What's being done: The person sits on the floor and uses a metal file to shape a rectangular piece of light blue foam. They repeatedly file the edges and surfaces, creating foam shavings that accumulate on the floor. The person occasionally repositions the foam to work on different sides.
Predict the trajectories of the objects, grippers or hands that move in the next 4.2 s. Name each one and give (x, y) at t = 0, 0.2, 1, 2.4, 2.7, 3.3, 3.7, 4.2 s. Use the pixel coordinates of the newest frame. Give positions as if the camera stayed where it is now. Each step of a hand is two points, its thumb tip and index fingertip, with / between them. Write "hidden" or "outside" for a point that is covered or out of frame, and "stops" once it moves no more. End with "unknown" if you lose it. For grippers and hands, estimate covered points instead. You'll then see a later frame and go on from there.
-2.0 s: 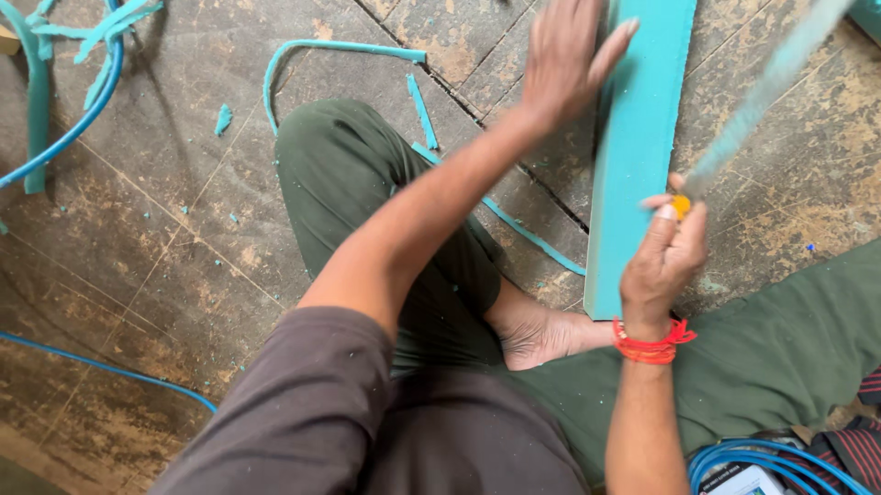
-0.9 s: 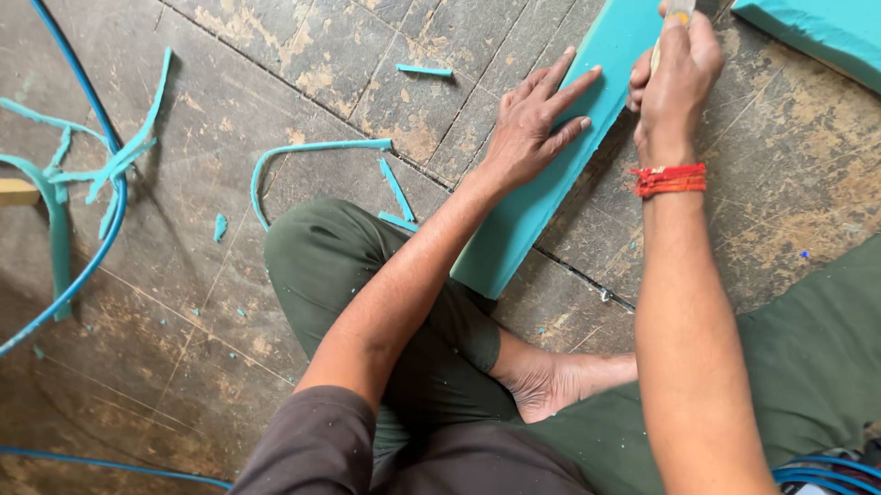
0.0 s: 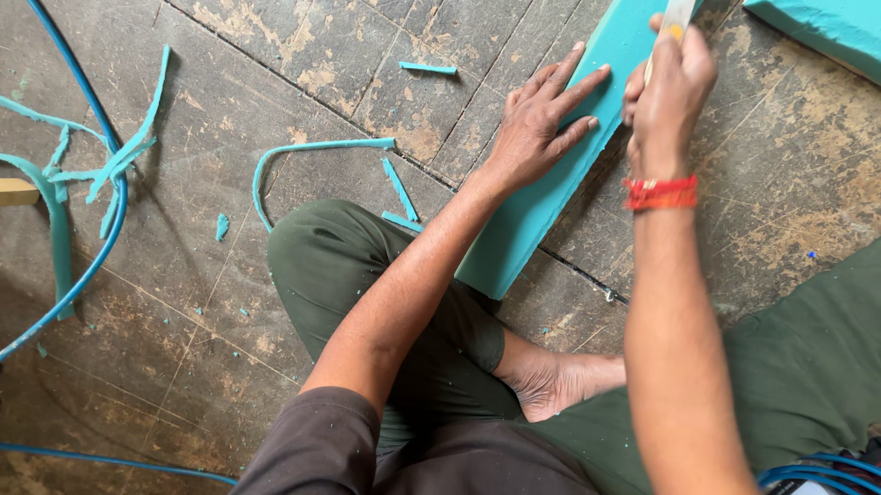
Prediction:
long light blue foam piece: (575, 144) (574, 144) (569, 162) (560, 168) (555, 171) (548, 177) stops
long flat metal file: (677, 16) (666, 33) (656, 45) (631, 77) (617, 94) (606, 110) stops
left hand: (594, 123)/(604, 70) (594, 124)/(603, 71) (593, 119)/(578, 50) (586, 106)/(580, 56) (581, 103)/(579, 58) (579, 106)/(578, 78) stops
right hand: (671, 34)/(651, 20) (655, 58)/(636, 48) (651, 47)/(636, 52) (622, 94)/(604, 83) (599, 133)/(583, 122) (589, 145)/(573, 133) (596, 139)/(577, 130) (589, 151)/(572, 141)

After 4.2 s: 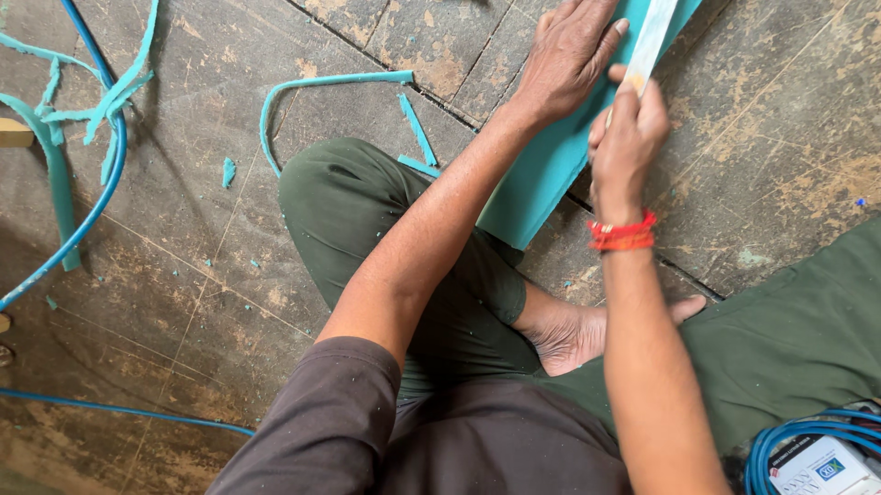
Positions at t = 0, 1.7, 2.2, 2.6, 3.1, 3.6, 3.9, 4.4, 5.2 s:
long light blue foam piece: (581, 117) (579, 123) (579, 123) (587, 118) (598, 110) (606, 99) (603, 100) (603, 98) (596, 108)
long flat metal file: (652, 34) (654, 38) (654, 42) (635, 64) (673, 44) (687, 11) (670, 28) stops
right hand: (630, 82)/(610, 73) (635, 77)/(614, 70) (636, 77)/(614, 70) (613, 115)/(592, 107) (650, 70)/(634, 56) (674, 36)/(653, 23) (647, 72)/(632, 56) (652, 68)/(636, 51) (647, 67)/(631, 49)

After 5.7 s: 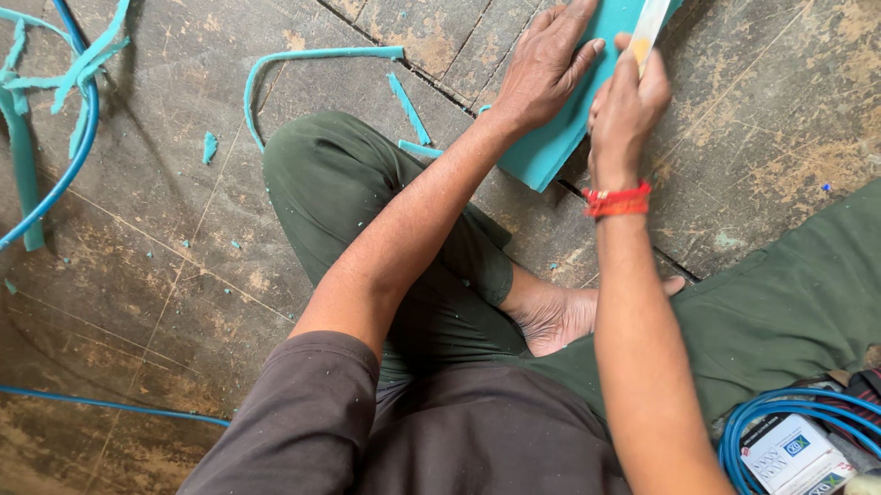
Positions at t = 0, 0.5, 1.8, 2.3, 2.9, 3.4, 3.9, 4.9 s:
long light blue foam piece: (585, 94) (583, 95) hidden (566, 113) (592, 77) stops
long flat metal file: (651, 25) (641, 33) (635, 48) (613, 78) (653, 45) (649, 43) (645, 43) (628, 62)
right hand: (629, 53)/(613, 40) (619, 73)/(602, 61) (615, 75)/(600, 62) (596, 112)/(584, 96) (650, 53)/(639, 34) (635, 67)/(621, 50) (628, 65)/(615, 51) (608, 98)/(591, 86)

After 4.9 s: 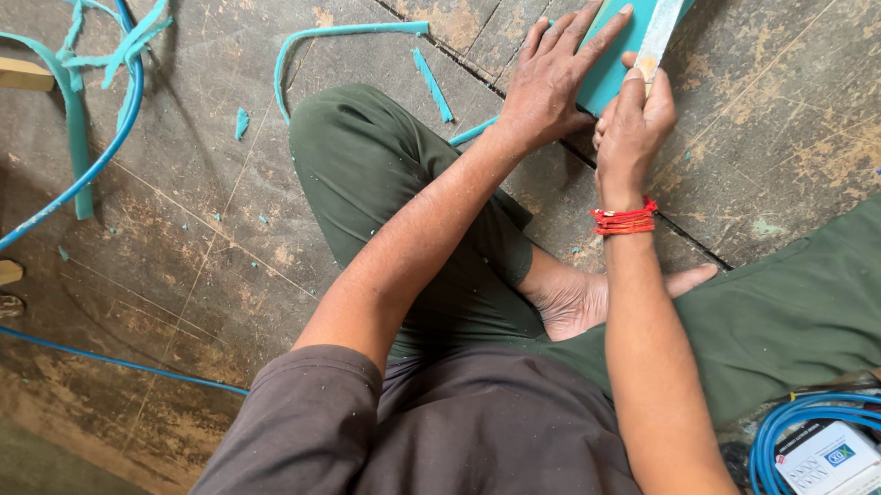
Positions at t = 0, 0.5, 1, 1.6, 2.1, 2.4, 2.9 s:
long flat metal file: (661, 30) (652, 42) (648, 46) (643, 56) (665, 33) (668, 32) (669, 27)
left hand: (598, 118)/(621, 12) (605, 109)/(622, 10) (605, 108)/(619, 12) (601, 103)/(613, 15) (611, 80)/(604, 2) (605, 75)/(602, 4) (604, 75)/(601, 2)
right hand: (638, 70)/(620, 58) (627, 84)/(610, 74) (622, 94)/(607, 85) (621, 95)/(605, 86) (659, 51)/(632, 41) (658, 52)/(635, 48) (657, 42)/(633, 39)

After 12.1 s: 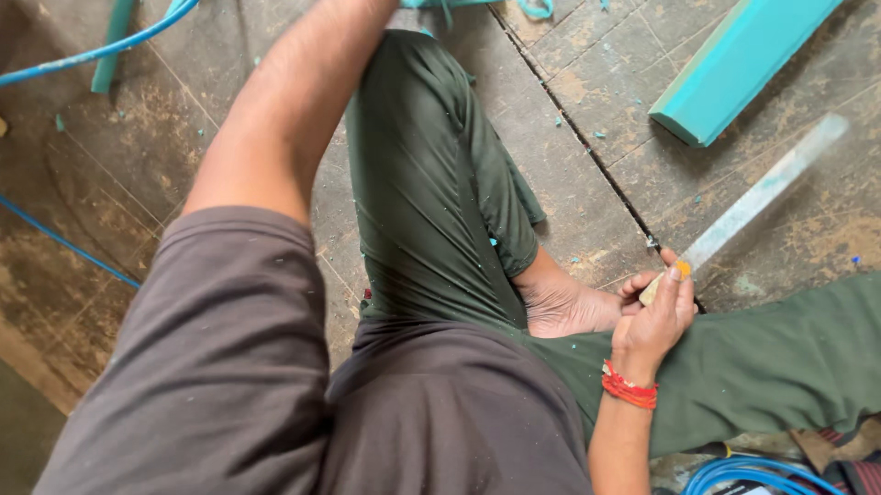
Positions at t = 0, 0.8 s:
long light blue foam piece: (746, 58) outside
long flat metal file: (750, 206) (760, 227)

